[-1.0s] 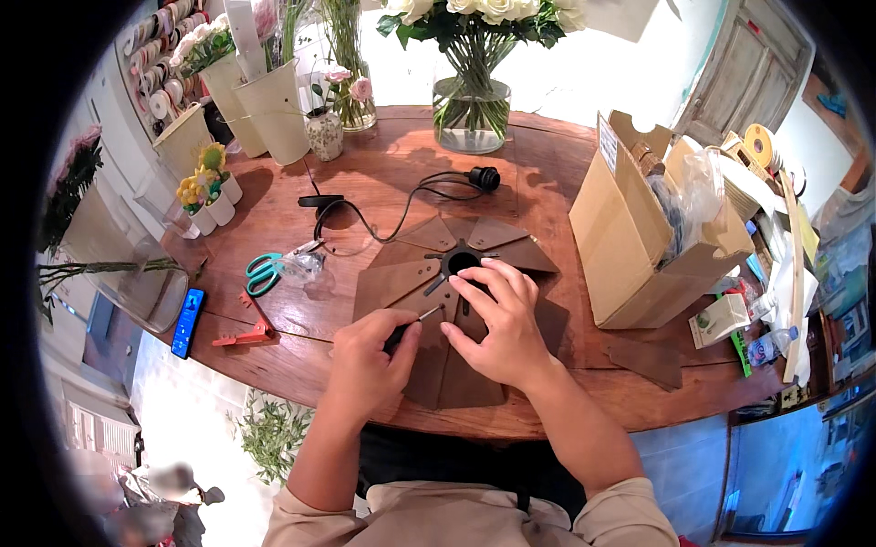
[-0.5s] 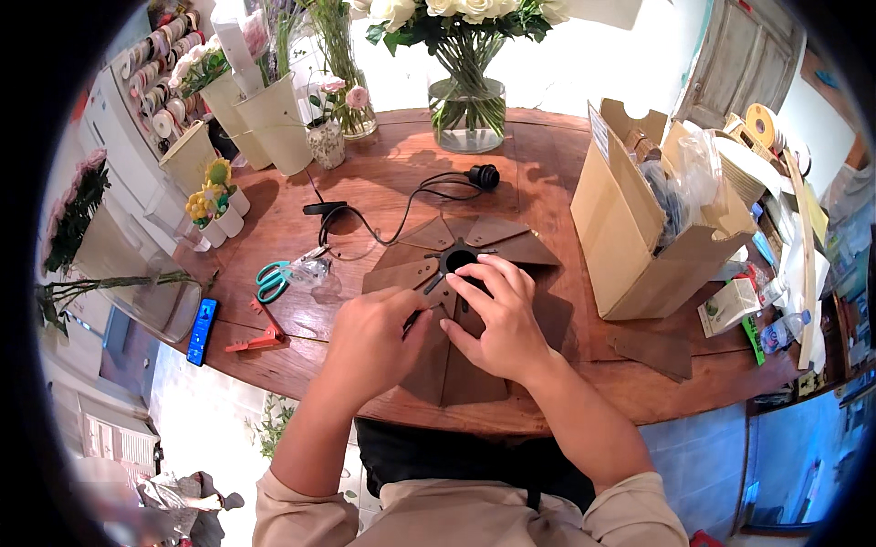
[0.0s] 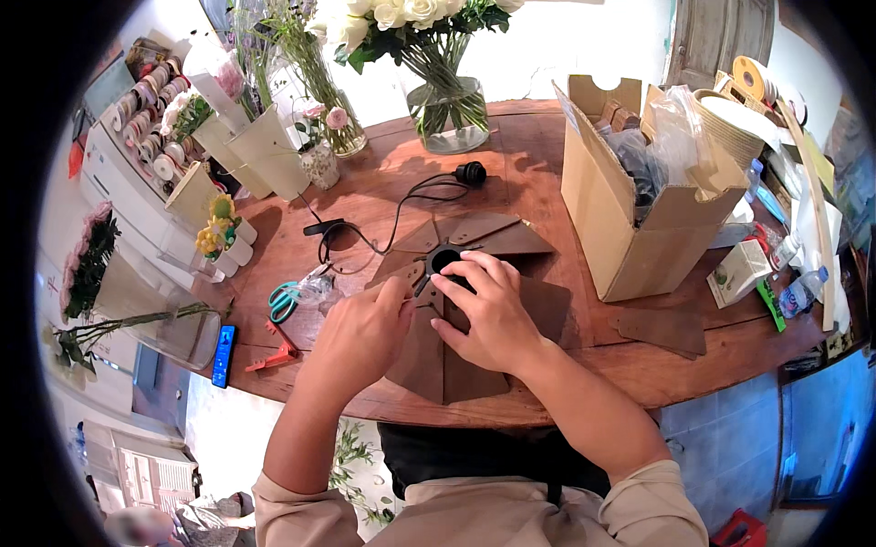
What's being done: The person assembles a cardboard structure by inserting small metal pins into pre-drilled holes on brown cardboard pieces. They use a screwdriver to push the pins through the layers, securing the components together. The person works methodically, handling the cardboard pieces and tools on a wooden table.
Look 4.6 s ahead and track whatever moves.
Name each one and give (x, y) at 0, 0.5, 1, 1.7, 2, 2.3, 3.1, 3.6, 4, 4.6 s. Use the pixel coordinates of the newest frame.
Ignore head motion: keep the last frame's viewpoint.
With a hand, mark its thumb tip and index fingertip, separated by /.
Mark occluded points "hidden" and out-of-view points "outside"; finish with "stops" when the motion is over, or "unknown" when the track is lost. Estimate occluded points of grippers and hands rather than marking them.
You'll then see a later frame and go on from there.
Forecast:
left hand: (403, 311)/(401, 300) (416, 322)/(411, 309) (414, 319)/(410, 308) (407, 315)/(406, 298) (411, 321)/(407, 305) (411, 315)/(406, 302) (421, 329)/(415, 317) (417, 331)/(418, 315) (406, 323)/(407, 306) (402, 312)/(388, 316)
right hand: (441, 323)/(437, 282) (429, 337)/(435, 275) unknown

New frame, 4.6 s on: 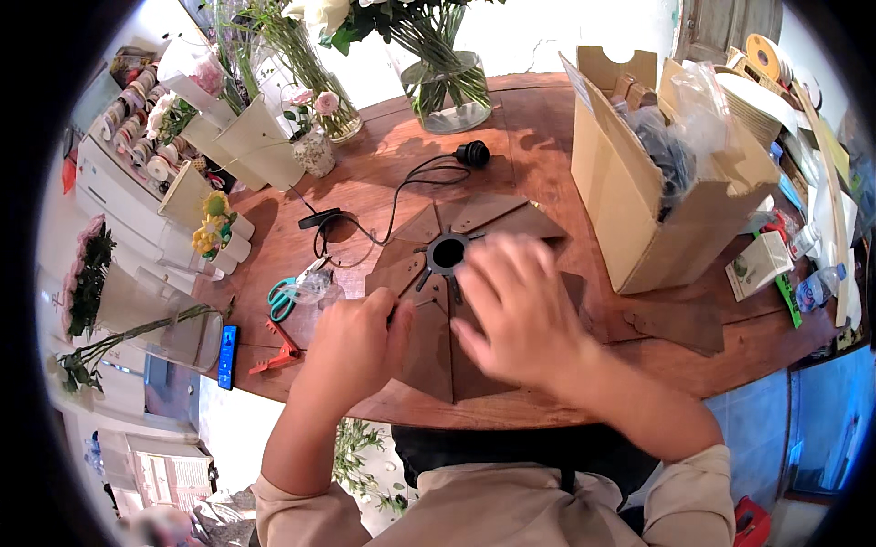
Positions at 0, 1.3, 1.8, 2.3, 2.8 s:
left hand: (404, 310)/(388, 314) (413, 310)/(398, 300) (406, 308)/(421, 296) (416, 311)/(409, 302) (418, 309)/(413, 305)
right hand: (459, 329)/(465, 293) (426, 282)/(437, 266) (427, 286)/(435, 260) (428, 285)/(439, 264) (436, 276)/(439, 265)

